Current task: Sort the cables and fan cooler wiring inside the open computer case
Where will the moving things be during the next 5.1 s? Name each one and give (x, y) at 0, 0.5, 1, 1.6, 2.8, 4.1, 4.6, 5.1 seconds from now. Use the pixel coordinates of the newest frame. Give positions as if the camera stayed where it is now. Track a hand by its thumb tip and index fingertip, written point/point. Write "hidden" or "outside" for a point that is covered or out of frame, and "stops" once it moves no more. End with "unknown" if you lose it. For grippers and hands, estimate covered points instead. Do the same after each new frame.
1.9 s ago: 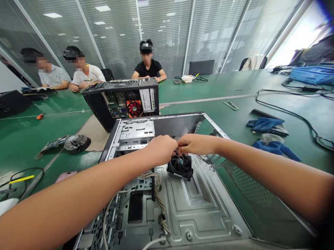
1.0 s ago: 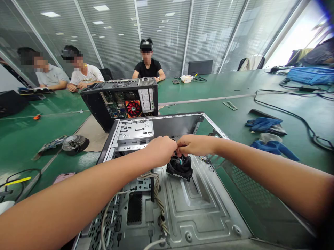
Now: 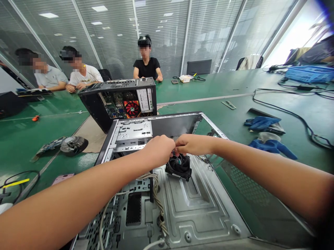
right hand: (176, 152)/(178, 158) (178, 153)/(179, 157) (178, 152)/(180, 157) (179, 152)/(180, 156) (181, 155)/(180, 157) (180, 154)/(177, 159) (179, 158)/(181, 160) (180, 159)/(180, 160)

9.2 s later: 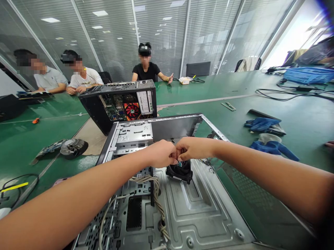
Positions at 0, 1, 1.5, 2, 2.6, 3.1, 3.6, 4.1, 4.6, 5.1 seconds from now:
thin cooler fan wire: (177, 153) (176, 154) (173, 154) (171, 154) (166, 155) (160, 156) stops
beige twisted cable bundle: (156, 197) (156, 197) (156, 197) (156, 197) (170, 167) (172, 144) (172, 141) (172, 140) (170, 145) (170, 136)
left hand: (175, 163)/(173, 164) (173, 163)/(171, 163) (170, 162)/(170, 162) (166, 184)/(163, 174) (172, 169)/(173, 166) (169, 147)/(172, 145) (165, 142)/(163, 142) (171, 146)/(165, 148) (169, 149)/(164, 156) (168, 137)/(161, 147)
right hand: (182, 160)/(181, 161) (180, 161)/(180, 161) (177, 159)/(180, 160) (176, 156)/(174, 150) (168, 150)/(175, 155) (172, 143)/(175, 153) (173, 135)/(183, 148) (172, 137)/(182, 146) (171, 143)/(177, 149) (172, 140)/(176, 134)

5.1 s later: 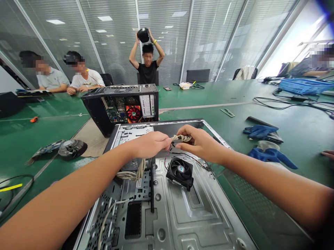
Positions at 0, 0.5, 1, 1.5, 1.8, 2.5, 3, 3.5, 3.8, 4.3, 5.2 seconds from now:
beige twisted cable bundle: (173, 140) (172, 139) (167, 148) (170, 151) (173, 151) (173, 151) (173, 150) (172, 153) (173, 152) (173, 152) (172, 147)
left hand: (172, 142)/(165, 152) (171, 138)/(163, 148) (174, 147)/(172, 161) (172, 158)/(162, 164) (176, 156)/(163, 163) (176, 154)/(165, 157) (176, 152)/(166, 158) (176, 158)/(167, 164) (175, 156)/(168, 162) (175, 157)/(165, 161) (175, 150)/(163, 157)
right hand: (175, 145)/(179, 139) (180, 135)/(187, 146) (175, 151)/(177, 150) (173, 154)/(181, 161) (173, 148)/(185, 161) (175, 149)/(185, 159) (174, 148)/(182, 158) (173, 157)/(179, 161) (173, 149)/(181, 162) (175, 156)/(173, 154) (175, 149)/(177, 152)

